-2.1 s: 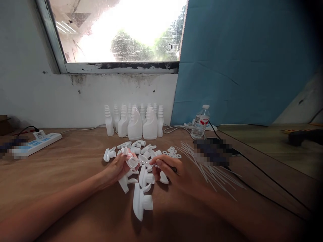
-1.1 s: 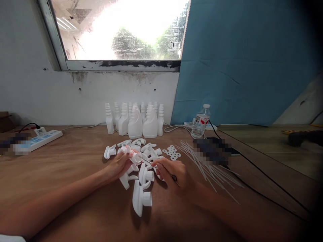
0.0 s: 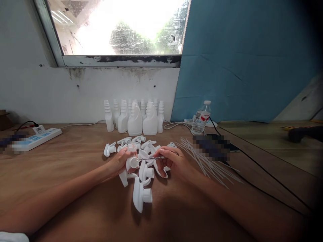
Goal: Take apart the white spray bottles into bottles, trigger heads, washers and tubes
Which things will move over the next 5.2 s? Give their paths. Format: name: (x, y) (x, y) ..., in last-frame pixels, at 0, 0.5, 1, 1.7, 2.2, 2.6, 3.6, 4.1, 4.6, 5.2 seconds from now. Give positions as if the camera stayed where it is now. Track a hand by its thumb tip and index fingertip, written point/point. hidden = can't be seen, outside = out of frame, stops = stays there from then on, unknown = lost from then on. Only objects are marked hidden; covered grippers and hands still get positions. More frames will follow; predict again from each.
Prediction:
white trigger head: (132, 160) (131, 160) (131, 158) (127, 147) (125, 151) (124, 155) (119, 161) stops
thin metal pick tool: (153, 158) (152, 158) (151, 159) (163, 148) (182, 143) (182, 143) (187, 142) (188, 134) (166, 134) (170, 136)
left hand: (136, 151)/(135, 154) (138, 151)/(136, 153) (138, 151)/(135, 154) (134, 143)/(133, 142) (129, 157)/(133, 151) (123, 162)/(133, 151) unknown
right hand: (160, 150)/(156, 158) (158, 149)/(154, 155) (153, 162)/(148, 160) (158, 148)/(168, 155) (179, 143)/(184, 148) (180, 145)/(183, 149) (183, 143)/(187, 149) (188, 138)/(183, 134) (173, 135)/(168, 134) (167, 164)/(175, 166)

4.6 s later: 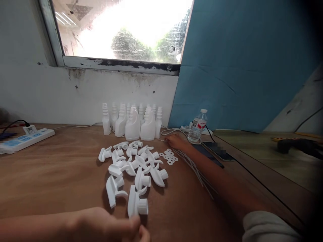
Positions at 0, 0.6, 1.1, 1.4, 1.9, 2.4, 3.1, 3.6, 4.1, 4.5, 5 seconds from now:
white trigger head: (136, 203) (140, 206) (149, 206) (146, 193) (147, 191) (146, 193) (147, 192) (147, 193) stops
thin white tube: hidden hidden hidden hidden hidden hidden hidden hidden (177, 140) (161, 144) (160, 149)
small white washer: hidden hidden hidden hidden (157, 172) (146, 185) (144, 190) hidden hidden hidden hidden
left hand: (131, 236)/(136, 239) (148, 231)/(153, 201) (148, 216)/(155, 203) (144, 201)/(148, 185) (145, 199)/(145, 181) (144, 199)/(146, 192) (143, 199)/(143, 186) (142, 200)/(148, 193) (145, 201)/(152, 186) (145, 202)/(152, 184) (145, 202)/(153, 187)
right hand: (170, 141)/(166, 140) (164, 172)/(172, 174) (167, 157)/(171, 163) (173, 163)/(168, 160) (160, 170)/(159, 173) (157, 189)/(148, 195) (155, 189)/(143, 190) (191, 167)/(201, 168) (172, 152)/(171, 156) (155, 169)/(152, 178) (154, 171)/(150, 181)

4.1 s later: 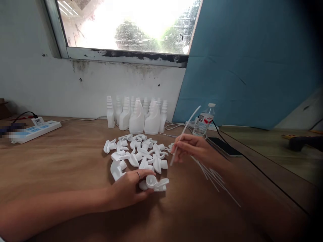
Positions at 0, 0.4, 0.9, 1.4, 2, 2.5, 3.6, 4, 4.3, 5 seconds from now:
white trigger head: (153, 184) (153, 183) (153, 184) (152, 184) (152, 184) (142, 141) (217, 87) (226, 83) (246, 75) (243, 77)
white plastic bottle: (111, 114) (111, 114) (111, 114) (111, 114) (111, 114) (111, 114) (110, 115) (112, 110) (127, 116) (131, 117)
thin white tube: (184, 132) (167, 135) (167, 140) (153, 137) (150, 168) (165, 112) (188, 115) (184, 100) (179, 96) (180, 102)
left hand: (150, 190)/(156, 177) (150, 191)/(157, 175) (149, 190)/(158, 177) (149, 191)/(156, 179) (150, 190)/(153, 184) (143, 145)/(140, 136) (113, 115)/(106, 111) (112, 112)/(113, 104) (124, 119)/(127, 113) (128, 123)/(133, 115)
right hand: (179, 143)/(177, 148) (161, 159)/(157, 168) (160, 161)/(156, 171) (152, 172)/(154, 176) (150, 176)/(156, 184) (162, 149)/(168, 160) (201, 94)/(201, 95) (206, 83)/(200, 84) (231, 73)/(217, 74) (222, 78)/(209, 80)

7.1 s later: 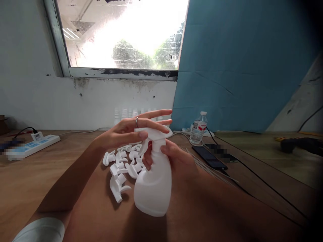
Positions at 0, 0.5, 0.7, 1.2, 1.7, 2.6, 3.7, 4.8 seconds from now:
left hand: (152, 137)/(170, 132) (155, 132)/(168, 125) (157, 132)/(172, 127) (156, 133)/(169, 128) (155, 134)/(168, 129) (156, 133)/(168, 131) (155, 136)/(168, 131) (126, 170)/(139, 158)
right hand: (161, 146)/(153, 153) (166, 142)/(149, 150) (163, 147)/(148, 150) (159, 151)/(149, 155) (159, 151)/(148, 159) (157, 151)/(150, 162) (155, 152)/(153, 162) (150, 157)/(140, 143)

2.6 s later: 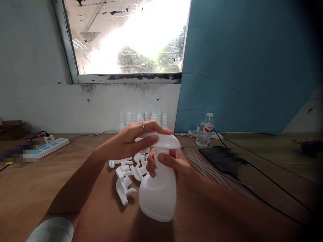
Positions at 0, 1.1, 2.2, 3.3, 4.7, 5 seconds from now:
white trigger head: (163, 141) (161, 142) (164, 140) hidden (63, 115) (66, 115)
white plastic bottle: (158, 191) (156, 189) (158, 188) hidden (72, 135) (74, 136)
left hand: (160, 137)/(171, 135) (159, 140)/(172, 135) (131, 173)/(144, 161) unknown
right hand: (161, 154)/(154, 166) (160, 155)/(157, 165) (154, 160)/(144, 146) (184, 148)/(182, 142) (179, 165)/(172, 160) (177, 166)/(171, 161)

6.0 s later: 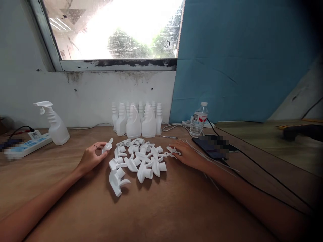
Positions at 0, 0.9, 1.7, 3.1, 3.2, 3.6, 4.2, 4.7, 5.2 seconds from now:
white trigger head: (106, 147) (156, 198) hidden (155, 202) (154, 202) (157, 201) (158, 202) (157, 200) (158, 198)
small white washer: hidden (157, 167) (151, 192) hidden hidden hidden hidden hidden hidden
left hand: (109, 151)/(109, 146) (158, 207)/(152, 192) unknown
right hand: (173, 152)/(169, 148) (161, 173)/(160, 167) (155, 200)/(151, 196) (160, 205)/(156, 203) (160, 205)/(155, 203) (158, 205)/(154, 200) (173, 154)/(170, 155) (196, 159)/(204, 162) (171, 150)/(172, 150)

